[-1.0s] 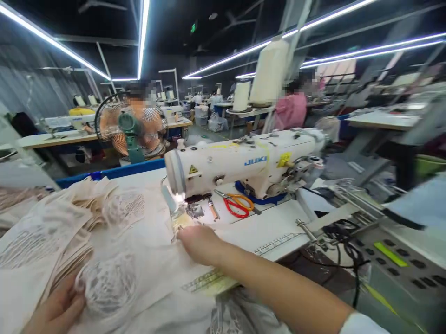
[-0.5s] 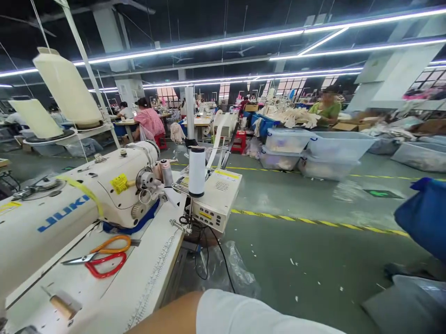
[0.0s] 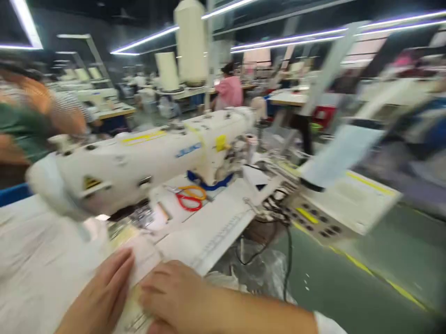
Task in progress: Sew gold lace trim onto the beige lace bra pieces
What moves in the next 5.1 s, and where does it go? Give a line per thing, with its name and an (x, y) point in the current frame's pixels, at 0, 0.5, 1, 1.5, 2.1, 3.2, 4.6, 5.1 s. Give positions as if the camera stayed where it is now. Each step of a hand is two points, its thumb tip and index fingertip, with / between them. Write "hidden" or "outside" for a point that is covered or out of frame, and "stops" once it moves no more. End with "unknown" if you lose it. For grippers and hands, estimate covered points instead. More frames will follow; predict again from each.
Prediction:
beige lace bra piece: (63, 274) outside outside outside (40, 330) (38, 321) (54, 308) (47, 311)
right hand: (137, 330)/(137, 306) outside (147, 293)/(139, 282) (143, 306)/(134, 288) (136, 331)/(124, 307) (131, 311)/(119, 289) (125, 306)/(116, 298) outside

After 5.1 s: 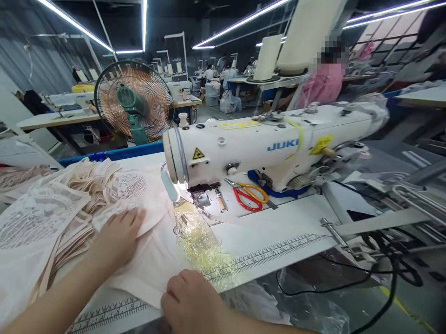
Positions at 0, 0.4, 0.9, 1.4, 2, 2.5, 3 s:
beige lace bra piece: (143, 232) (118, 306) (127, 273) (127, 256) (131, 251) (133, 246) (134, 231)
right hand: (165, 315)/(169, 308) (211, 281)/(201, 285) (195, 232)/(192, 235) (177, 257)/(172, 237) (201, 254)/(194, 235) (202, 253)/(195, 235) (198, 250)/(193, 226)

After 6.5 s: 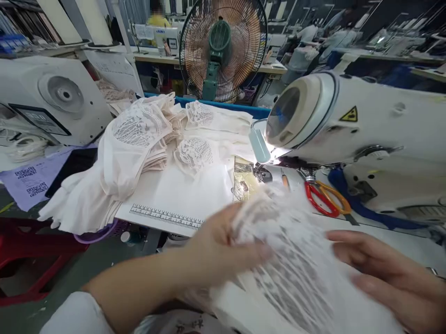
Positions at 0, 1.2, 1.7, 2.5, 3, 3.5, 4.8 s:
beige lace bra piece: (286, 269) (198, 183) (200, 176) (198, 176) (199, 175) (202, 175) (208, 180)
left hand: (281, 258)/(273, 227) (258, 197)/(256, 178) (257, 193)/(255, 179) (259, 195)/(257, 176) (250, 191)/(251, 191) (240, 183)/(247, 183) (210, 166)/(220, 160)
right hand: (331, 261)/(305, 237) (266, 222)/(259, 207) (263, 224)/(257, 209) (259, 224)/(255, 208) (255, 214)/(251, 199) (259, 218)/(254, 204) (226, 239)/(228, 240)

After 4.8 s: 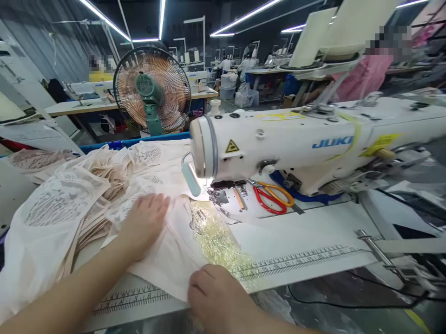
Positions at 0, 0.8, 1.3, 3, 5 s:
beige lace bra piece: (159, 232) (156, 250) (158, 247) (159, 235) (155, 201)
left hand: (159, 214)/(170, 202) (180, 203)/(184, 199) (200, 202)/(199, 205) unknown
right hand: (195, 299)/(195, 301) (215, 230)/(212, 232) (194, 251)/(192, 225) (213, 248)/(210, 223) unknown

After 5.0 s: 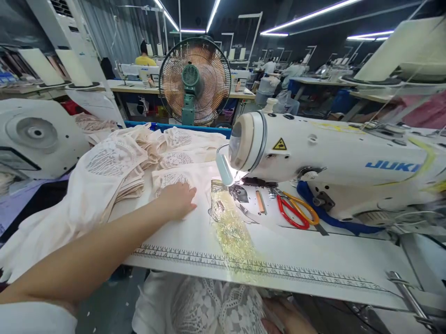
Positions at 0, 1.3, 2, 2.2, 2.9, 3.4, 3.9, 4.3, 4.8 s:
beige lace bra piece: (180, 181) (186, 155) stops
beige lace bra piece: hidden (211, 277) (176, 209) (180, 207) (179, 202) (177, 201) (181, 198) (180, 198) (183, 192)
left hand: (194, 204)/(193, 192) (164, 260)/(171, 251) (229, 225)/(229, 212) (227, 220)/(227, 201) (232, 208)/(226, 197) (227, 209)/(224, 213) (221, 214)/(231, 212) (222, 213)/(231, 211) (223, 200)/(229, 200)

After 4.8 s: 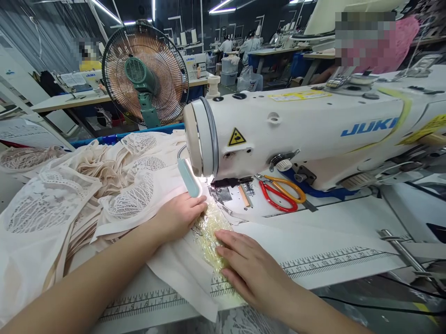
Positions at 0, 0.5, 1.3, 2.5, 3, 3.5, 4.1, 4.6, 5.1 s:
beige lace bra piece: (152, 218) (155, 221) (144, 269) (165, 229) (151, 233) (156, 243) (161, 238) (162, 233) (161, 233)
left hand: (201, 212)/(208, 208) (193, 201)/(197, 199) (117, 205)/(119, 211) (177, 192)/(184, 189) (201, 184)/(199, 187) unknown
right hand: (225, 268)/(215, 256) (172, 306)/(172, 304) (250, 260)/(247, 264) (340, 148)/(319, 163) (185, 265)/(181, 246) (187, 283)/(188, 264) (221, 269)/(211, 239) (215, 263)/(211, 233) (215, 264)/(212, 234)

